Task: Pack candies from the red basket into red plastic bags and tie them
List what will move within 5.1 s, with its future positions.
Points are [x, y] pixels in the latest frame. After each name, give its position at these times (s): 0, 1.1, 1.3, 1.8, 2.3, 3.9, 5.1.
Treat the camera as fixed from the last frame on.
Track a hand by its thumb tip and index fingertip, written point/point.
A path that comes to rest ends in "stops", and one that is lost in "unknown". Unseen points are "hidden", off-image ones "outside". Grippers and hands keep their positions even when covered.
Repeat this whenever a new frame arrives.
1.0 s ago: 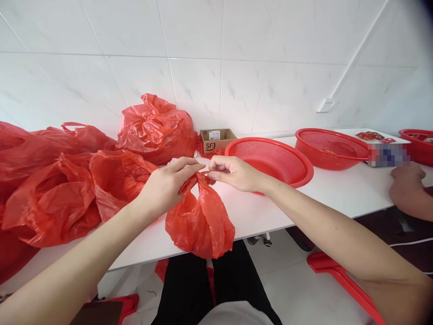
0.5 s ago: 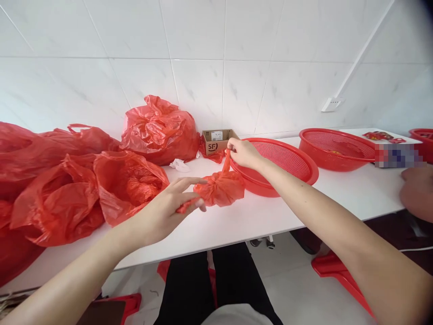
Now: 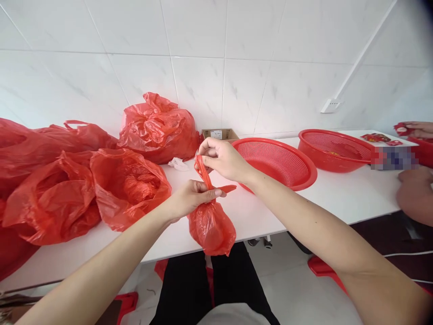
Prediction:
small red plastic bag: [211, 224] [206, 198] [197, 201] [207, 208] [204, 208] [197, 220] hidden
left hand: [222, 193]/[218, 199] [208, 173]/[206, 173] [198, 174]/[195, 172] [208, 187]/[208, 186] [202, 190]/[200, 187] [207, 198]/[212, 191] unknown
right hand: [198, 159]/[201, 158] [200, 201]/[207, 170] [208, 197]/[200, 198] [200, 213]/[197, 184] [203, 214]/[199, 211] [214, 194]/[210, 195] [227, 212]/[229, 217]

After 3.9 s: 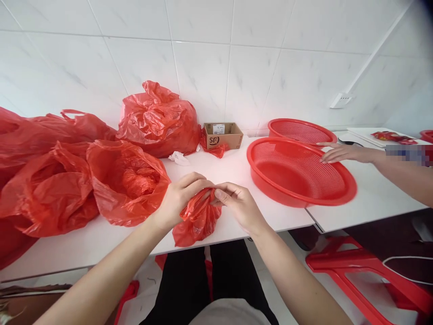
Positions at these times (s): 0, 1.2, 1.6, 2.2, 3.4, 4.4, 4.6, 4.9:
small red plastic bag: hidden hidden hidden hidden [211, 200] [209, 234] [206, 230] [216, 197]
right hand: [215, 191]/[211, 192] [228, 209]/[230, 213] [228, 211]/[231, 214] [226, 210]/[228, 213] [232, 208]/[234, 207] [227, 214]/[229, 219] [217, 228]/[221, 228] [231, 203]/[233, 209]

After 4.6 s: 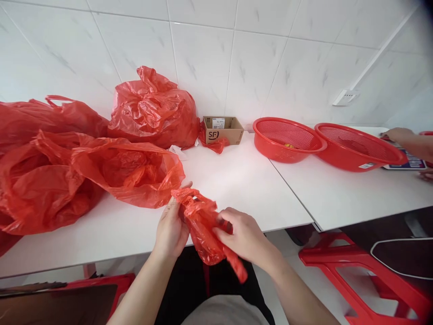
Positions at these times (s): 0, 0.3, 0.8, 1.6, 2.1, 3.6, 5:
small red plastic bag: [205, 229] [216, 196] [247, 193] [242, 191] [226, 203] [205, 217] [186, 208]
red and yellow candy packets: [289, 145] [289, 145] [289, 145] [289, 145] [289, 145] [213, 213] hidden
left hand: [183, 193]/[186, 184] [207, 214]/[190, 189] [175, 204]/[175, 200] [208, 198]/[214, 180] [196, 195]/[199, 192] [180, 205]/[181, 197] [165, 209]/[166, 205]
right hand: [216, 228]/[220, 227] [232, 202]/[234, 208] [290, 182]/[280, 186] [287, 180]/[283, 181] [284, 177]/[288, 164] [210, 227]/[200, 199] [208, 214]/[200, 199]

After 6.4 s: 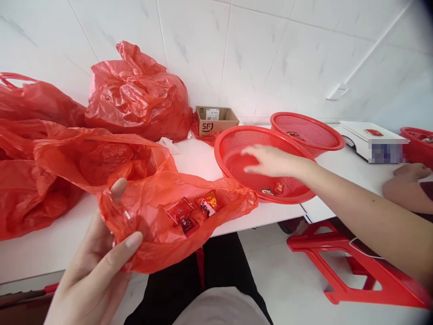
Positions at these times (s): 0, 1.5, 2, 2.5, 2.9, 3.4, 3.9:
small red plastic bag: [175, 219] [176, 219] [177, 216] [177, 213] [178, 210] [220, 155] [201, 178]
red plastic basket: [267, 164] [267, 164] [270, 166] [292, 168] [307, 163] stops
red and white candy: [267, 191] [193, 208] [192, 209] [191, 209] [191, 210] hidden hidden
small orange-red candy: [279, 187] [264, 175] hidden hidden hidden hidden hidden
right hand: [247, 171]/[240, 157] [262, 177]/[261, 173] [254, 205]/[246, 187] [264, 195]/[255, 179] [246, 191]/[235, 182] [275, 95]/[262, 87] [205, 123]/[202, 109]

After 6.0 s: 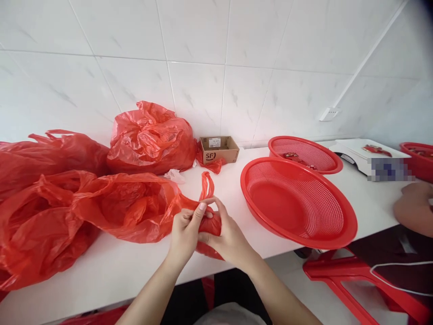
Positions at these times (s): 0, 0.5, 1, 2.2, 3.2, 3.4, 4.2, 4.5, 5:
small red plastic bag: [208, 230] [202, 239] [206, 243] [212, 247] [201, 272] [201, 268] [212, 237] [217, 241] [213, 264]
left hand: [202, 204]/[209, 219] [193, 208]/[200, 226] [206, 216]/[215, 216] [193, 215]/[200, 222] [196, 210]/[197, 229] [193, 206]/[199, 217] [212, 221]/[206, 223] [214, 227]/[209, 224] [206, 220]/[199, 217]
right hand: [201, 233]/[212, 199] [209, 242]/[202, 244] [196, 244]/[194, 228] [228, 201]/[220, 219] [224, 206]/[218, 219] [227, 205]/[220, 218] [223, 219]/[226, 222] [226, 221]/[223, 213] [216, 232]/[214, 234]

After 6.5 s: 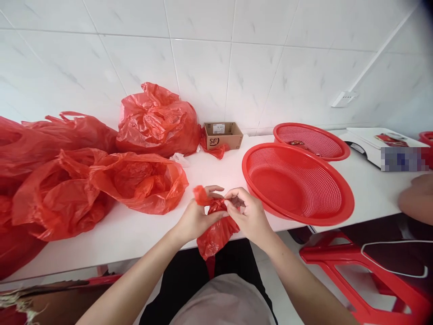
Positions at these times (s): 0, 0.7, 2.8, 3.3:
small red plastic bag: [216, 230] [206, 223] hidden hidden
left hand: [228, 213]/[224, 193] [217, 200]/[224, 202] unknown
right hand: [229, 203]/[227, 201] [214, 211]/[211, 195] [237, 228]/[231, 228] [330, 162]/[337, 153]

